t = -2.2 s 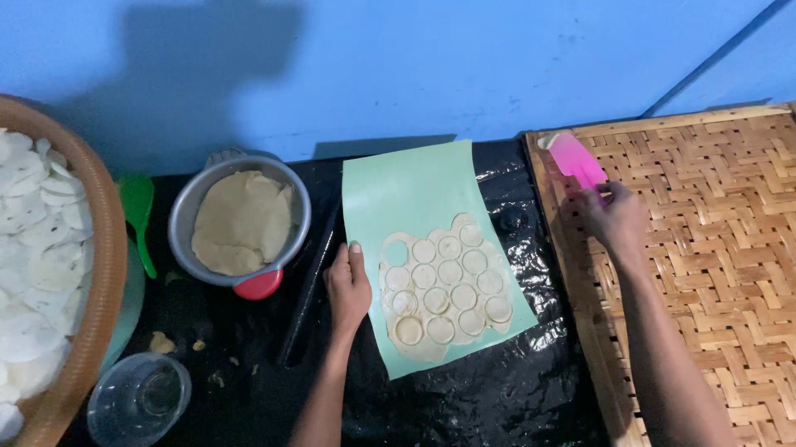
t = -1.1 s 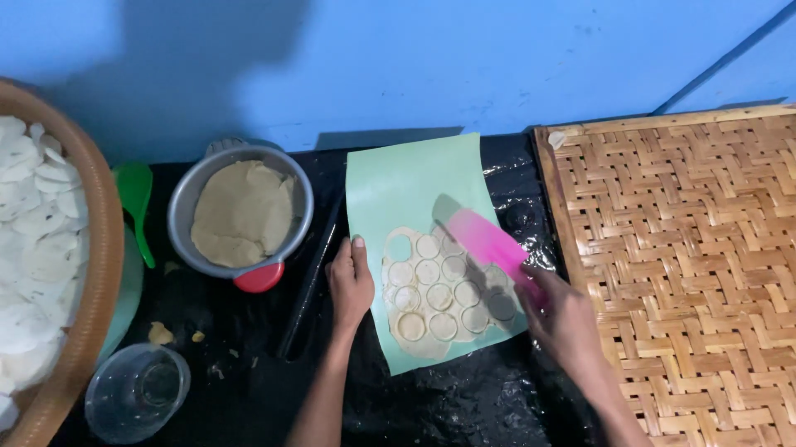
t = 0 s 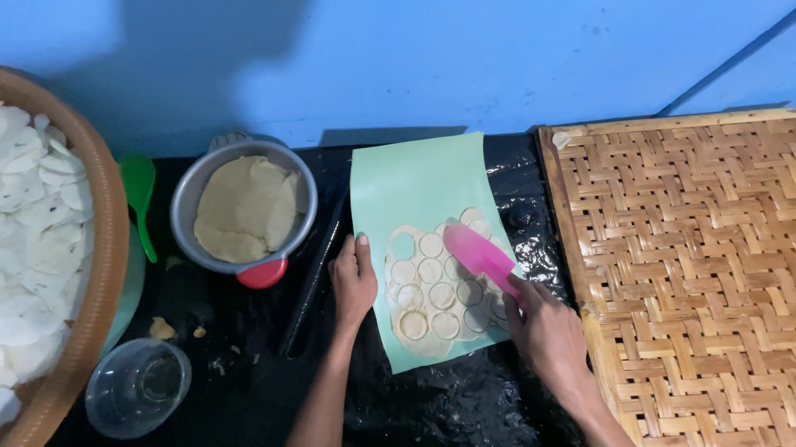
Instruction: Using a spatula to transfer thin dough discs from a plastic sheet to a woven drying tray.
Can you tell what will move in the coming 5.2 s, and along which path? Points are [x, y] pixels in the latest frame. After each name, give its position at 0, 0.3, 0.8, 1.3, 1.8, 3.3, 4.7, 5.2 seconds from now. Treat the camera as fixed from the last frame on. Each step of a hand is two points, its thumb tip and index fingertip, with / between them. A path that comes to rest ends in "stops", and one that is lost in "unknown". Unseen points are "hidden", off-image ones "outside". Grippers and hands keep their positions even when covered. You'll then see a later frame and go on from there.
pink spatula: [484, 256] [483, 256] [483, 256] [479, 258] [476, 262] [482, 257] [614, 165] [552, 205]
thin dough disc: [430, 245] [430, 245] [430, 245] [430, 245] [430, 245] [437, 236] [578, 140] [578, 140]
right hand: [508, 298]/[512, 278] [508, 298]/[511, 278] [508, 298]/[512, 278] [506, 301]/[509, 279] [500, 301]/[506, 279] [513, 298]/[506, 287] [618, 196]/[629, 186] [573, 255]/[583, 234]

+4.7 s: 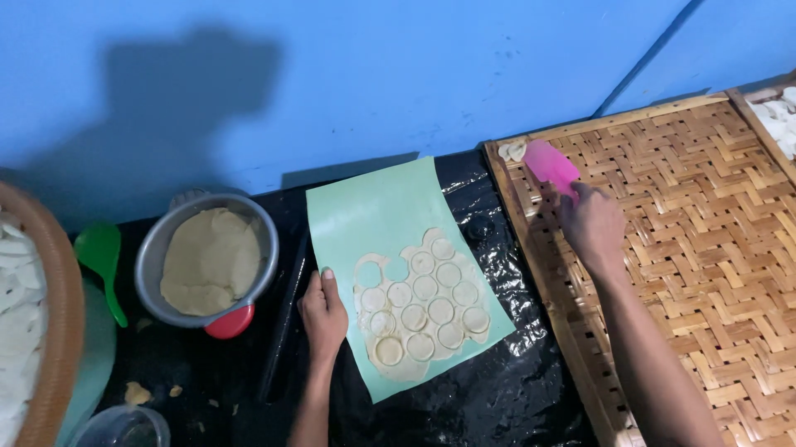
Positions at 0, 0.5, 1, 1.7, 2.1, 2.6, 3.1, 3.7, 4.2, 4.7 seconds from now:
pink spatula: [556, 169] [501, 216] [490, 258] [485, 259] [481, 259] [495, 245] [561, 164] [566, 166] [574, 172] [496, 276]
thin dough disc: [443, 248] [443, 248] [443, 248] [443, 248] [440, 250] [454, 231] [534, 140] [530, 148] stops
left hand: [329, 271]/[337, 281] [325, 273]/[336, 285] [325, 274]/[334, 285] [326, 274]/[334, 289] [327, 274]/[333, 290] [327, 274]/[333, 289] [328, 273]/[335, 284] [329, 271]/[335, 285] [337, 281]/[328, 259] [330, 276]/[322, 257]
right hand: [564, 197]/[573, 187] [527, 261]/[534, 239] [514, 295]/[518, 278] [509, 291]/[517, 276] [507, 293]/[513, 276] [526, 285]/[519, 275] [573, 198]/[580, 191] [574, 194]/[584, 187] [584, 217]/[593, 196] [526, 317]/[531, 296]

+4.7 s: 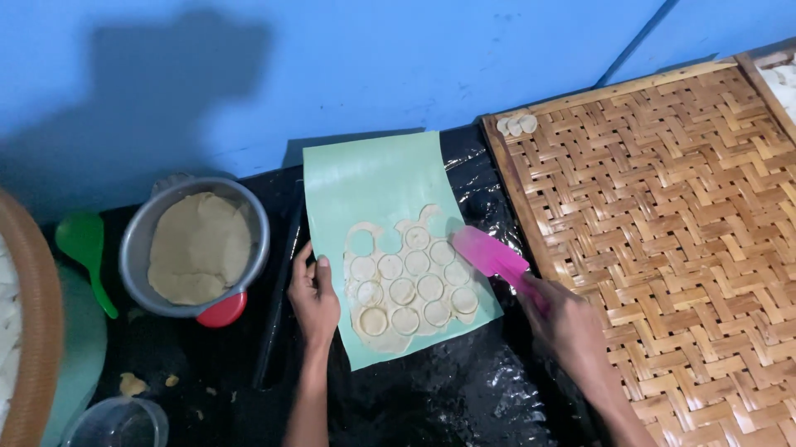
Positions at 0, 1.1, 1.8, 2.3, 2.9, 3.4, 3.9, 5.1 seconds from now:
pink spatula: [494, 257] [488, 255] [487, 259] [482, 262] [570, 153] [566, 137] [572, 137] [472, 248]
thin dough disc: [442, 253] [442, 253] [442, 253] [440, 251] [540, 128] [536, 117] stops
right hand: [524, 297]/[529, 277] [516, 290]/[521, 271] [517, 293]/[523, 278] [517, 298]/[516, 282] [580, 188]/[585, 181] [576, 170]/[583, 163] [579, 169]/[588, 161] [500, 293]/[503, 272]

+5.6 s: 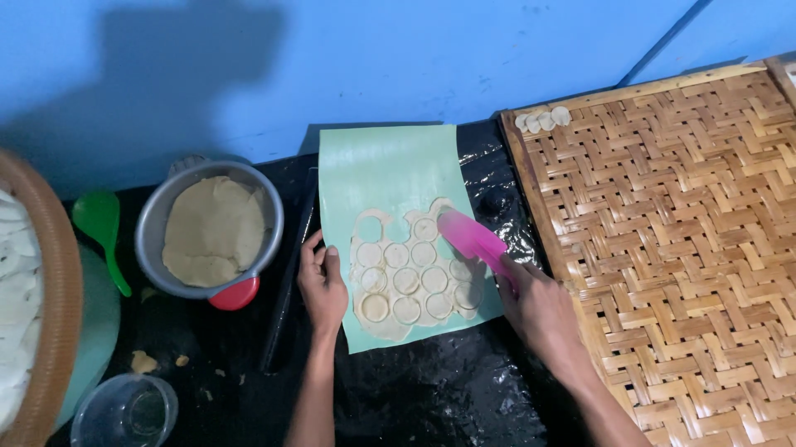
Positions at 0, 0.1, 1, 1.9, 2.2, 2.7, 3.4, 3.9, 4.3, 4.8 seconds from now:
pink spatula: [476, 240] [475, 239] [467, 239] [462, 242] [488, 222] [598, 135] [603, 133] [607, 136] [503, 240] [490, 264]
thin dough disc: [425, 230] [425, 230] [425, 230] [417, 223] [444, 204] [570, 108] stops
right hand: [501, 280]/[503, 258] [499, 278]/[502, 258] [496, 274]/[499, 254] [499, 278]/[497, 260] [520, 267]/[510, 253] [603, 171]/[613, 163] [609, 168]/[620, 161] [614, 190]/[625, 165] [525, 292]/[532, 271] [515, 309]/[521, 288]

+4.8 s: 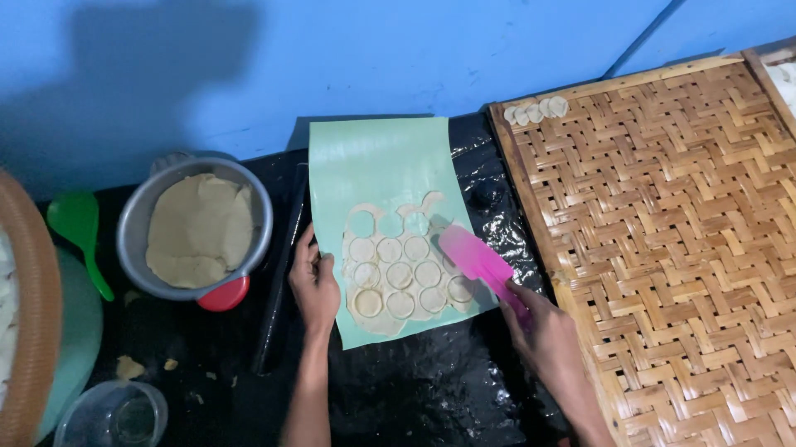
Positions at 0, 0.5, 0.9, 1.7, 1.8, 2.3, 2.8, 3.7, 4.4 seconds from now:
pink spatula: [480, 260] [507, 269] [506, 270] [499, 267] [500, 266] [490, 273] [534, 219] [590, 125] [609, 120]
thin dough disc: [454, 263] [454, 263] [454, 263] [454, 263] [454, 263] [451, 262] [496, 198] [565, 102] [565, 106]
right hand: [506, 304]/[512, 283] [534, 314]/[540, 292] [534, 314]/[538, 293] [527, 308]/[532, 290] [528, 306]/[534, 288] [524, 313]/[527, 297] [565, 266]/[558, 255] [596, 159]/[601, 153] [614, 159]/[623, 141]

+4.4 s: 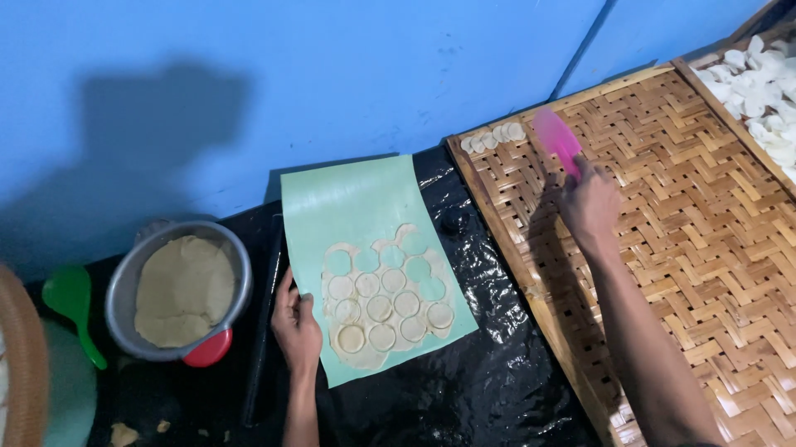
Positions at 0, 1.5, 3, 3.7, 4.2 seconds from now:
pink spatula: [561, 140] [437, 280] [423, 286] [547, 154] [552, 138]
thin dough disc: [393, 281] [393, 281] [379, 280] [519, 132] [524, 123]
right hand: [571, 176]/[577, 158] [468, 312]/[471, 296] [463, 309]/[459, 307] [559, 188]/[563, 187] [561, 164]/[570, 166]

